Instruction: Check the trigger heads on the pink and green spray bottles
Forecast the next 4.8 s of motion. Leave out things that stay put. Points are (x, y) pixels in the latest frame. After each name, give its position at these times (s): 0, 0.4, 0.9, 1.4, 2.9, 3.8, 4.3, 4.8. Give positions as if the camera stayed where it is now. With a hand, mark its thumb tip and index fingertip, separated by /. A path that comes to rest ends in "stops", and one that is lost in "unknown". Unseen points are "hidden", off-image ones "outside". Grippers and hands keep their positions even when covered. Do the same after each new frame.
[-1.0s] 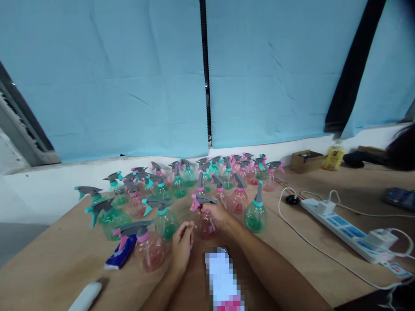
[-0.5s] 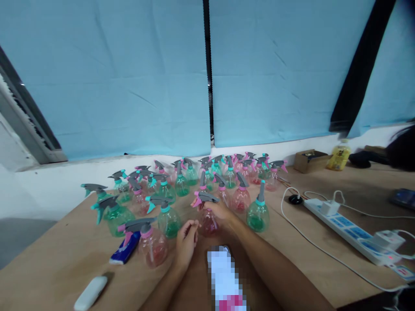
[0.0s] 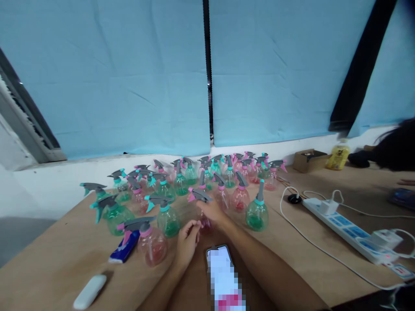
pink spray bottle: (206, 213) (192, 206) (188, 203) stops
pink spray bottle: (202, 185) (202, 185) (202, 185) (202, 185) (210, 217) (211, 218) (210, 218) (212, 206)
left hand: (200, 222)/(202, 231) (197, 223)/(201, 228) (194, 220)/(197, 219) (196, 220)/(194, 214) (195, 221)/(196, 218) (196, 221)/(197, 220) stops
right hand: (198, 203)/(193, 201) (184, 197)/(182, 192) (179, 201)/(184, 187) (196, 192)/(208, 175) (204, 205)/(202, 208) (205, 206)/(203, 209) (205, 207)/(201, 207) (207, 202)/(207, 189)

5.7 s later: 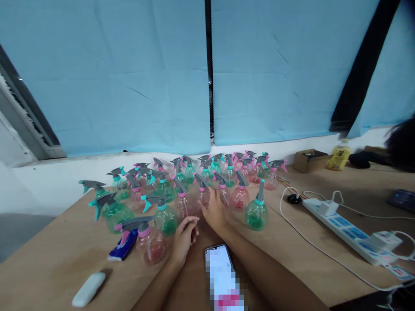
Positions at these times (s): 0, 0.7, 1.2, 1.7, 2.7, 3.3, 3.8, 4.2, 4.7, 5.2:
pink spray bottle: (223, 192) (223, 192) (222, 195) (224, 204) (221, 218) (221, 219) (220, 221) (221, 218) (223, 204) (222, 198)
left hand: (196, 221)/(198, 221) (197, 221)/(199, 222) (199, 220)/(200, 221) (199, 220)/(201, 221) (202, 221)/(204, 222) stops
right hand: (202, 201)/(208, 187) (217, 196)/(223, 183) (218, 191)/(230, 177) (218, 199)/(215, 188) (213, 210)/(208, 211) (213, 210)/(207, 210) (213, 210)/(207, 209) (212, 205)/(209, 204) (216, 203)/(221, 184) (216, 199)/(223, 183)

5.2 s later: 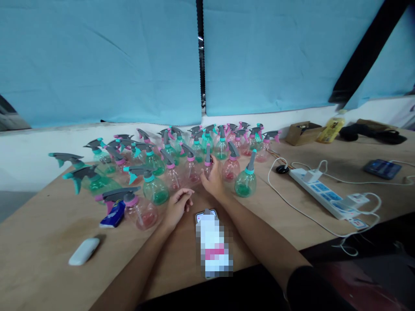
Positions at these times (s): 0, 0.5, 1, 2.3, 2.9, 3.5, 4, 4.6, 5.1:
pink spray bottle: (208, 168) (208, 165) (207, 163) (206, 152) stops
pink spray bottle: (231, 166) (231, 166) (231, 166) (230, 161) (222, 161) (220, 165) (210, 183) stops
right hand: (204, 171)/(211, 155) (206, 169)/(213, 154) (208, 173)/(210, 158) (225, 162)/(233, 146) (219, 164)/(229, 149) (214, 165)/(221, 159) (204, 172)/(201, 169) (203, 178)/(199, 178) (201, 179)/(198, 178)

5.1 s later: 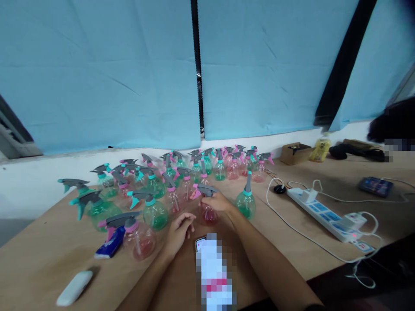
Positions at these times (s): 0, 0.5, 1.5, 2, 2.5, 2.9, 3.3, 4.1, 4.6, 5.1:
pink spray bottle: (209, 208) (210, 209) (209, 209) (225, 188) stops
green spray bottle: (246, 201) (246, 201) (246, 201) (246, 201) (246, 201) (246, 201) (246, 201) (239, 197) (210, 205) (208, 209)
right hand: (203, 202)/(200, 201) (203, 201)/(201, 202) (202, 199)/(200, 198) (220, 189)/(229, 174) (222, 187)/(231, 174) (221, 191)/(233, 174) (219, 186)/(235, 166) (234, 180)/(240, 170) (204, 192)/(203, 186) (204, 198)/(198, 198)

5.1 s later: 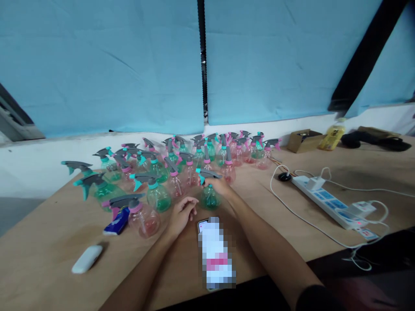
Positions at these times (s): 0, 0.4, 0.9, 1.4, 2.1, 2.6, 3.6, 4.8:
green spray bottle: (209, 193) (210, 193) (210, 194) (211, 194) (212, 190) (240, 186) (243, 181) (243, 181)
pink spray bottle: (144, 218) (144, 218) (144, 218) (144, 218) (144, 218) (144, 218) (144, 218) (196, 182)
right hand: (206, 182)/(199, 183) (207, 184)/(200, 184) (207, 185)/(202, 186) (207, 185)/(200, 186) (210, 179)/(207, 176) (237, 175)/(245, 162) (236, 173)/(248, 163) (198, 158)/(204, 162)

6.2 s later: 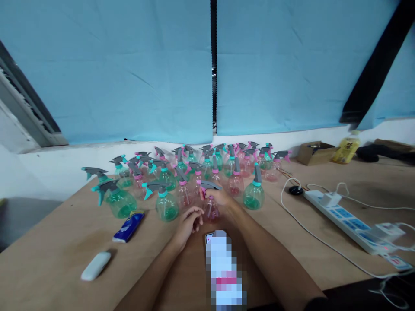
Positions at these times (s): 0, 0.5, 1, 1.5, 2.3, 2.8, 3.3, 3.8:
pink spray bottle: (211, 205) (211, 204) (212, 204) (211, 205) (201, 205) (186, 211) (170, 224) (156, 231)
left hand: (200, 212)/(203, 215) (200, 212)/(203, 215) (200, 212)/(203, 215) (200, 212)/(203, 216) (209, 222)/(210, 227) (212, 223)/(213, 231) (204, 218)/(207, 223) (199, 210)/(202, 212)
right hand: (207, 195)/(203, 197) (207, 196)/(201, 197) (207, 196)/(200, 196) (204, 193)/(199, 189) (202, 198)/(200, 200) (188, 207)/(185, 199) (171, 219)/(166, 212) (174, 210)/(169, 209)

